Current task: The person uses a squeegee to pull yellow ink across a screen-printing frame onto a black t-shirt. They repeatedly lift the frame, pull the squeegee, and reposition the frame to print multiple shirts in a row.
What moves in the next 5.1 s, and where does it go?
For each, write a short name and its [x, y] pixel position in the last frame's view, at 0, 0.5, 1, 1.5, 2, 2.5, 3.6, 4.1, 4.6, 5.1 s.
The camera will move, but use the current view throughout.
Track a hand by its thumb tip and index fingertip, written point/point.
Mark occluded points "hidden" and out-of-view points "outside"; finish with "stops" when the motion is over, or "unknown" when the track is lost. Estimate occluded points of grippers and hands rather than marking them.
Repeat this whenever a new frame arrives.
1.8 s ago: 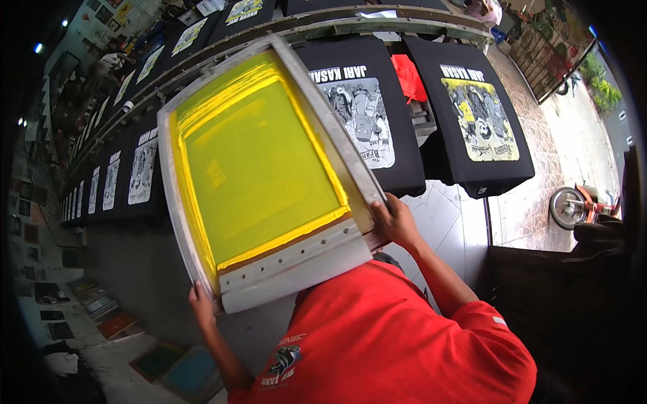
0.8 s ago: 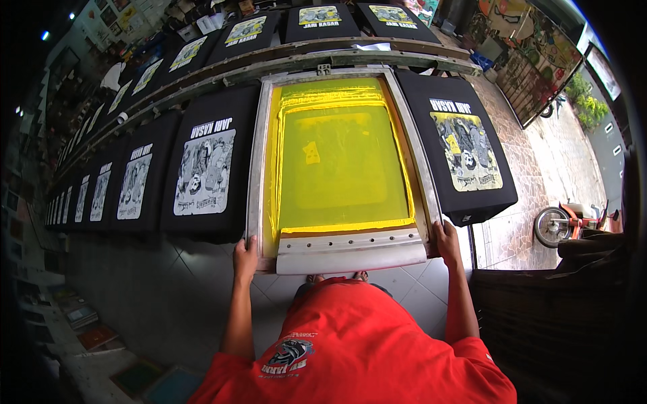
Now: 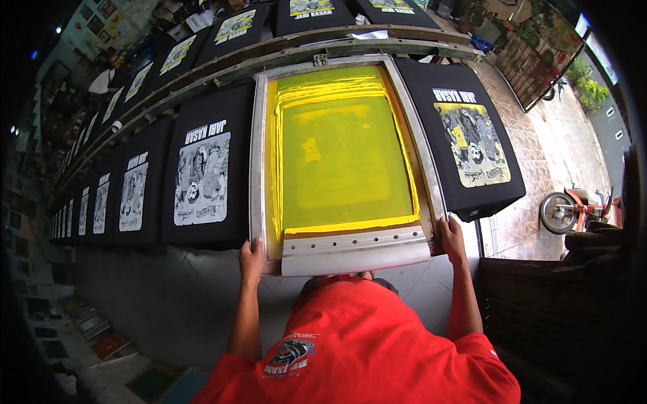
aluminium-handled squeegee: [355, 251] [358, 248] [353, 250] [352, 248] [355, 232] [331, 89] [351, 243] [349, 213] [347, 205] [341, 114]
left hand: [258, 237]/[258, 243] [265, 235]/[264, 240] [255, 242]/[251, 238] [261, 251]/[250, 239] [301, 245]/[303, 231] [283, 101]/[285, 93] [293, 256]/[298, 240] [285, 229]/[293, 211] [294, 211]/[298, 203] [289, 128]/[296, 113]
right hand: [442, 218]/[439, 219] [444, 216]/[443, 215] [409, 266]/[414, 244] [414, 257]/[412, 239] [414, 226]/[412, 216] [381, 89]/[381, 82] [414, 235]/[410, 229] [416, 203]/[412, 200] [406, 203]/[401, 190] [388, 108]/[381, 102]

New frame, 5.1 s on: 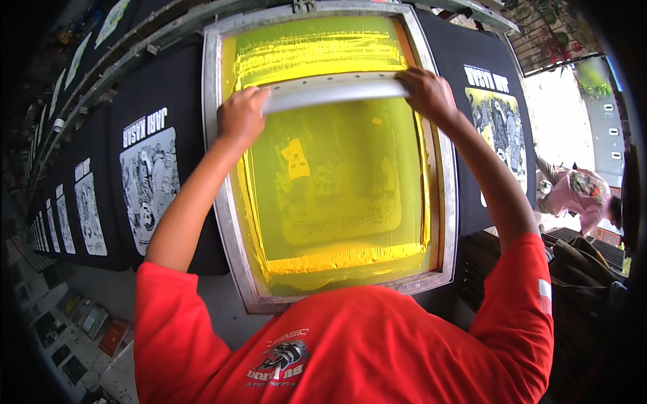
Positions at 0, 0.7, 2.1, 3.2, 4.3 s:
aluminium-handled squeegee: [336, 92] [353, 292] [321, 34] [349, 238] [336, 97]
left hand: [257, 112]/[267, 89] [281, 302]/[289, 289] [250, 57]/[250, 45] [274, 253]/[276, 239] [262, 120]/[267, 98]
right hand: [405, 86]/[397, 77] [426, 280]/[420, 273] [393, 42]/[392, 27] [425, 226]/[423, 220] [408, 92]/[403, 85]

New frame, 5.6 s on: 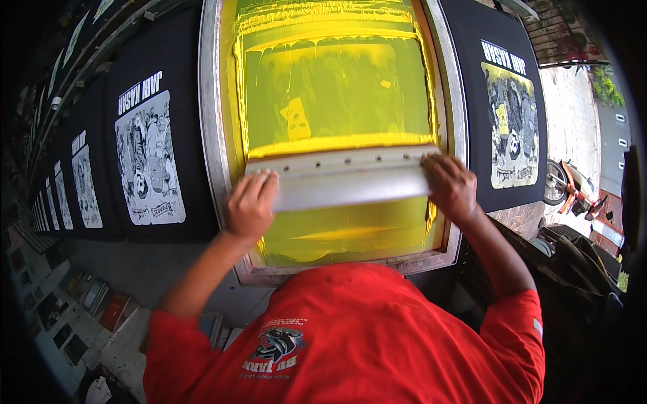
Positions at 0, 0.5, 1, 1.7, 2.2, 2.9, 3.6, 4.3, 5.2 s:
screen-printing frame with yellow mesh: [335, 123] [335, 123] [335, 123] [341, 115] [334, 116] [168, 160] [175, 146] [182, 139] [174, 142]
aluminium-handled squeegee: [346, 178] [332, 17] [355, 181] [355, 257] [346, 252] [186, 267] [188, 256] [191, 248] [186, 250]
left hand: [263, 193]/[273, 173] [256, 37]/[255, 24] [261, 206]/[268, 181] [266, 257]/[233, 242] [215, 238]/[217, 236] [119, 251]/[129, 248] [123, 239]/[133, 243] [129, 232]/[135, 234] [125, 237]/[135, 234]
right hand: [430, 176]/[424, 160] [409, 25]/[411, 13] [448, 183]/[443, 171] [441, 238]/[464, 223] [468, 219]/[458, 225] [262, 253]/[270, 254] [276, 239]/[283, 238] [282, 229]/[288, 233] [266, 248]/[280, 236]

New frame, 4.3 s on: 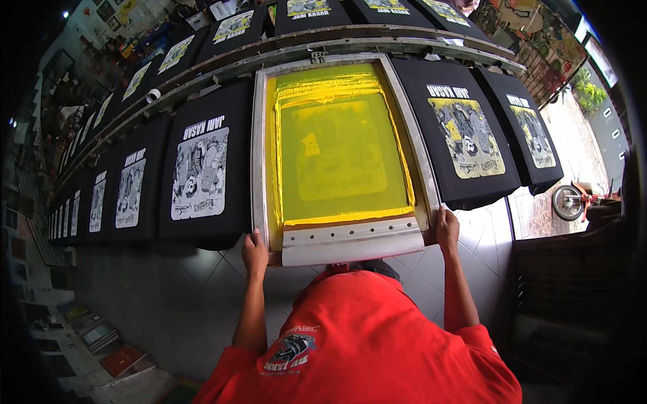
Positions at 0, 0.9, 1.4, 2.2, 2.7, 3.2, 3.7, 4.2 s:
aluminium-handled squeegee: [352, 241] [348, 241] [350, 242] [347, 215] [318, 82] [318, 114] [339, 195] [338, 87]
left hand: [256, 230]/[256, 238] [244, 237]/[250, 242] [249, 240]/[259, 246] [299, 224]/[295, 217] [281, 94]/[279, 84] [287, 140]/[280, 134] [299, 237]/[293, 221] [299, 99]/[296, 88]
right hand: [442, 207]/[439, 218] [437, 219]/[441, 213] [405, 252]/[402, 233] [405, 213]/[408, 206] [365, 79]/[365, 71] [360, 97]/[359, 89] [385, 164]/[379, 153] [381, 86]/[381, 77]

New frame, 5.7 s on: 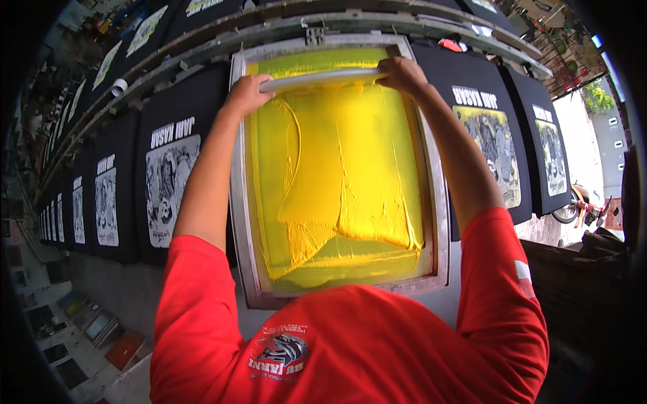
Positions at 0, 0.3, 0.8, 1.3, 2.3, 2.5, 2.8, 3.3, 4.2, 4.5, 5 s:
aluminium-handled squeegee: [323, 80] [327, 147] [345, 255] [344, 237] [332, 133] [325, 93] [334, 177] [346, 283] [344, 238] [336, 159] [323, 70]
left hand: [272, 93]/[269, 79] [267, 163]/[267, 148] [286, 268]/[284, 252] [279, 254]/[283, 237] [269, 151]/[279, 130] [271, 109]/[270, 99] [262, 194]/[266, 176] [282, 295]/[291, 282] [279, 253]/[288, 239] [269, 178]/[280, 156] [271, 89]/[269, 79]
right hand: [378, 83]/[379, 70] [392, 142]/[393, 134] [411, 248]/[414, 241] [408, 230]/[411, 224] [391, 132]/[388, 120] [384, 97]/[387, 88] [408, 173]/[412, 164] [411, 275]/[406, 266] [411, 234]/[406, 222] [400, 156]/[395, 144] [382, 73]/[383, 62]

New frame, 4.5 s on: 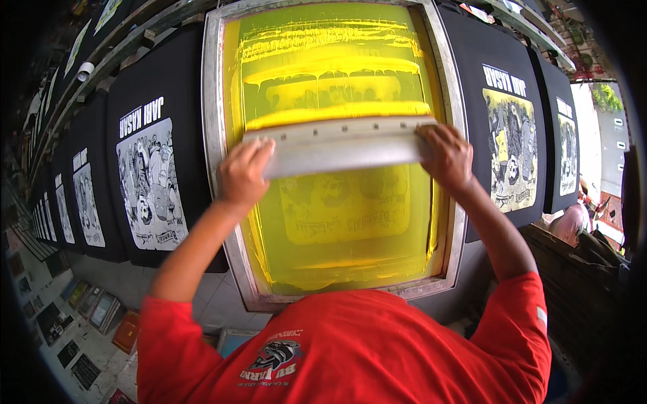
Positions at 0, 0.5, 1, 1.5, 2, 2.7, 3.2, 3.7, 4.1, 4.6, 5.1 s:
aluminium-handled squeegee: [344, 145] [330, 28] [346, 178] [349, 243] [347, 281] [334, 70] [349, 263] [349, 287] [346, 214] [330, 61] [338, 69]
left hand: [258, 166]/[272, 141] [257, 53]/[256, 38] [267, 198]/[269, 177] [277, 255]/[278, 241] [278, 285]/[285, 274] [258, 93]/[259, 75] [263, 271]/[271, 254] [279, 292]/[288, 282] [263, 228]/[275, 208] [255, 85]/[254, 69] [247, 94]/[248, 72]
right hand: [422, 145]/[419, 131] [407, 38]/[409, 24] [427, 173]/[430, 167] [426, 234]/[428, 229] [419, 271]/[415, 263] [409, 76]/[411, 66] [433, 253]/[434, 248] [420, 278]/[418, 270] [424, 211]/[421, 197] [408, 69]/[410, 56] [429, 81]/[431, 72]

